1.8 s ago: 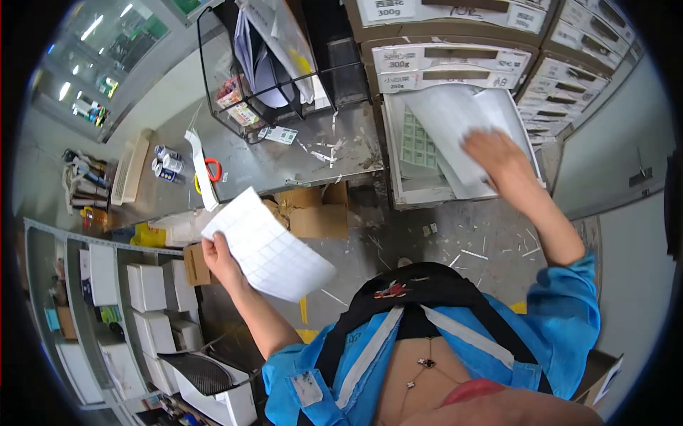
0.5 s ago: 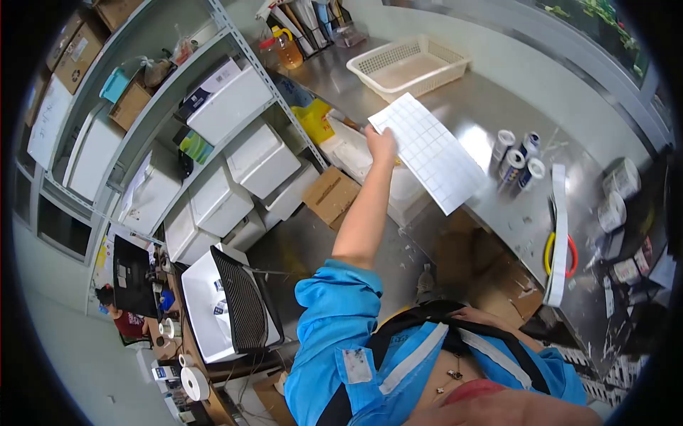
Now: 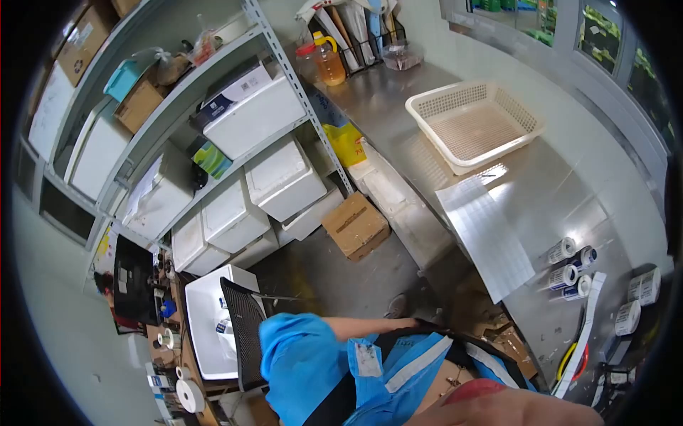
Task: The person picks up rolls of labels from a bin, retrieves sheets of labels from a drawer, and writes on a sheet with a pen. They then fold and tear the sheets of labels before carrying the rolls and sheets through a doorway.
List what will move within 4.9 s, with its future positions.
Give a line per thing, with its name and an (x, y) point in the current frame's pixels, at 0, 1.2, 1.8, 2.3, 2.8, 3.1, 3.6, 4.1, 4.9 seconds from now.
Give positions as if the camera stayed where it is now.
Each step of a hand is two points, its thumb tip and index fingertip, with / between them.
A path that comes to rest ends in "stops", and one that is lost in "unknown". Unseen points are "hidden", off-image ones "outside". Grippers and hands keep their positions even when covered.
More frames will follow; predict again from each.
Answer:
small white label sheet: (486, 236) (486, 236) (486, 236) (488, 237) (492, 239) (492, 236) (492, 234) (493, 233) (510, 220)
black marker pen: hidden (441, 250) (504, 253) (524, 246) (507, 251) (506, 251) (509, 257) (516, 261) (534, 275)
left hand: (437, 325)/(437, 326) (430, 254)/(438, 249) (466, 256)/(490, 232) (479, 255)/(492, 246) (469, 248)/(480, 238) (470, 246)/(481, 237) unknown
right hand: (446, 317)/(441, 315) (453, 259)/(448, 250) (501, 256)/(503, 256) (527, 243)/(526, 242) (496, 238)/(500, 241) (496, 238)/(500, 243) (498, 241)/(502, 247) (506, 246)/(510, 253) (526, 256)/(528, 262)

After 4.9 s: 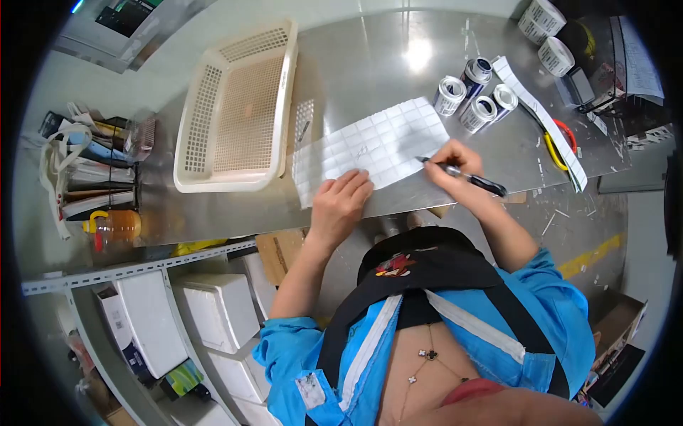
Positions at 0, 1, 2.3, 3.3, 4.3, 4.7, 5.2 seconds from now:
small white label sheet: (371, 151) (365, 152) (486, 178) hidden hidden hidden hidden
black marker pen: (462, 175) (445, 164) (537, 138) hidden hidden hidden hidden
left hand: (362, 190)/(367, 184) (360, 192)/(363, 187) (572, 301)/(578, 299) (643, 241)/(645, 241) unknown
right hand: (430, 164)/(438, 164) (414, 159)/(421, 160) (597, 284)/(598, 279) unknown

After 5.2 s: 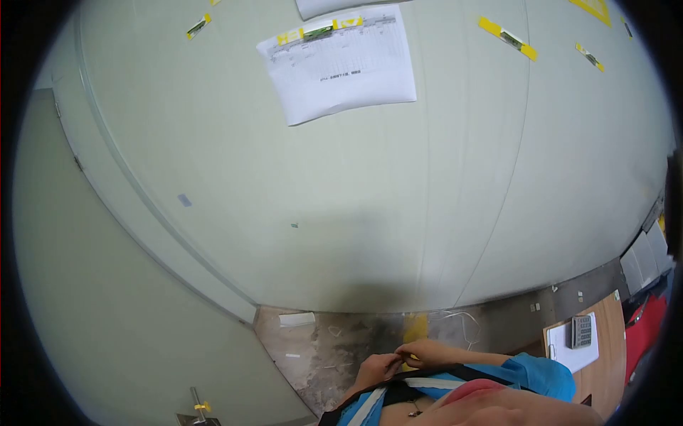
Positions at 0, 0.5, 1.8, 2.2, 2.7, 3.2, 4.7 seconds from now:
left hand: (399, 363)/(400, 355) (412, 343)/(412, 336) (409, 347)/(406, 327) (368, 389)/(353, 368) unknown
right hand: (405, 362)/(398, 356) (418, 338)/(411, 333) (414, 329)/(410, 324) (357, 367)/(354, 364) unknown

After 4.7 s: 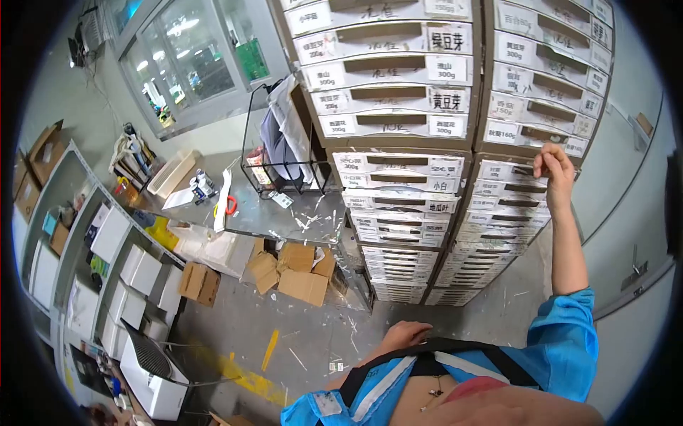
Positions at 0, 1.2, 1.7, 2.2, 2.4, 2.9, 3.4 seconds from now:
white cardboard drawer marked 150gg: (379, 11) (358, 31) (366, 26) stops
left hand: (426, 334)/(431, 326) (326, 13)/outside outside (409, 10)/(427, 11) (406, 3)/(420, 3) outside (408, 1)/(416, 4)
right hand: (547, 153)/(542, 151) outside/(303, 8) outside outside outside outside outside

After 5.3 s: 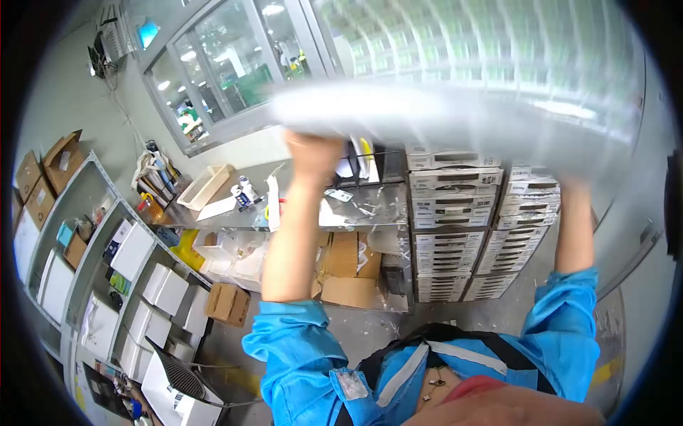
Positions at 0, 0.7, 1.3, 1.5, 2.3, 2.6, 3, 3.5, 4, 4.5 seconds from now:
large green printed label sheet: (470, 80) (408, 291) (416, 271) (416, 270) (416, 271) (414, 271) (407, 275) (397, 282) (401, 285) (401, 308)
left hand: (344, 113)/(336, 97) (346, 252)/(353, 243) (321, 289)/(356, 288) (338, 303)/(358, 305) (351, 309)/(361, 303) (353, 310)/(361, 306) (345, 298)/(351, 297) (336, 284)/(328, 261) (341, 295)/(333, 283) (381, 304)/(380, 285)
right hand: (595, 118)/(559, 91) (453, 297)/(455, 266) (486, 248)/(483, 244) (487, 248)/(485, 244) (494, 248)/(492, 243) (492, 251)/(489, 244) (486, 254)/(484, 246) (473, 260)/(477, 239) (474, 277)/(475, 256) (418, 300)/(418, 292)

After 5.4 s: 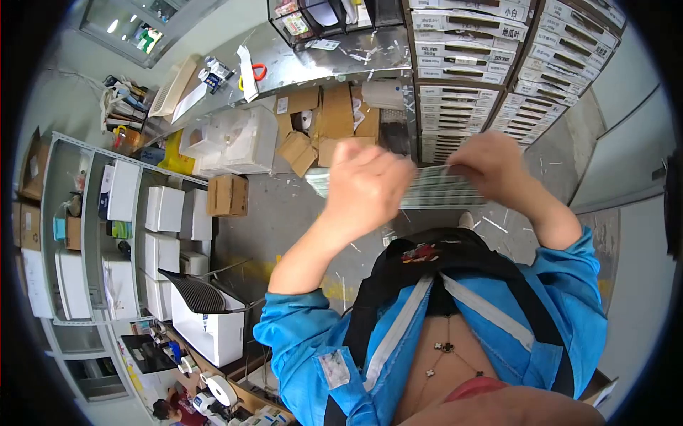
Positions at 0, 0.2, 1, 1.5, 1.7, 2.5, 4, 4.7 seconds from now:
large green printed label sheet: (427, 186) (429, 156) (423, 163) (440, 181) (443, 180) (398, 168) hidden hidden
torn white-backed label strip: hidden hidden hidden hidden hidden hidden (541, 131) (561, 93)
left hand: (399, 173)/(400, 171) (327, 163)/(328, 151) (401, 134)/(401, 113) (408, 134)/(408, 133) (398, 141)/(396, 133) (312, 126)/(310, 127) unknown
right hand: (467, 172)/(466, 159) (503, 135)/(500, 127) (425, 141)/(427, 136) (423, 142)/(423, 136) (427, 144)/(427, 137) (494, 89)/(486, 84) (572, 141)/(565, 135) (584, 101)/(578, 98)

